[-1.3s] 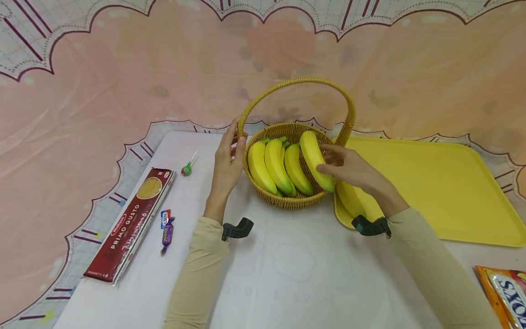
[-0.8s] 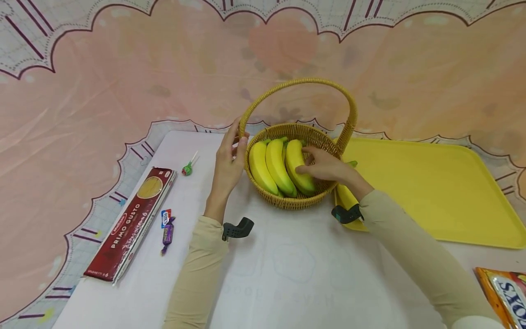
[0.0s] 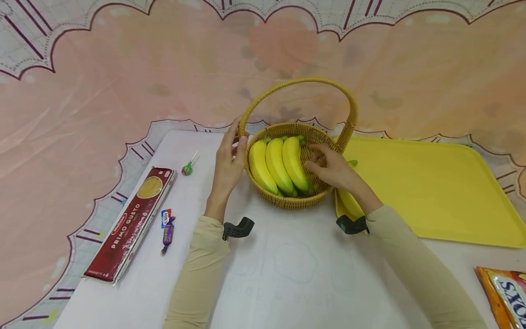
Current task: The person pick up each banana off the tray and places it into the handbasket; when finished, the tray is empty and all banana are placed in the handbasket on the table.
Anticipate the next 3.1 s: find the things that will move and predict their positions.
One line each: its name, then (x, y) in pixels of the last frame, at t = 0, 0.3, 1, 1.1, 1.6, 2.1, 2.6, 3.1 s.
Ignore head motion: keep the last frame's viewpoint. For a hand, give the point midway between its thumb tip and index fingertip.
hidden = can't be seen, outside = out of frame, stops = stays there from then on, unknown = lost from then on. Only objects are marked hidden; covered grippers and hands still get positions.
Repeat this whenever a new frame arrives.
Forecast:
yellow banana: (347, 198) (347, 198) (347, 198) (350, 188) (357, 186) (346, 180) (324, 155) (313, 159)
right hand: (302, 155) (327, 158) (346, 187) (346, 188) (356, 186) (344, 179) (322, 150) (311, 152)

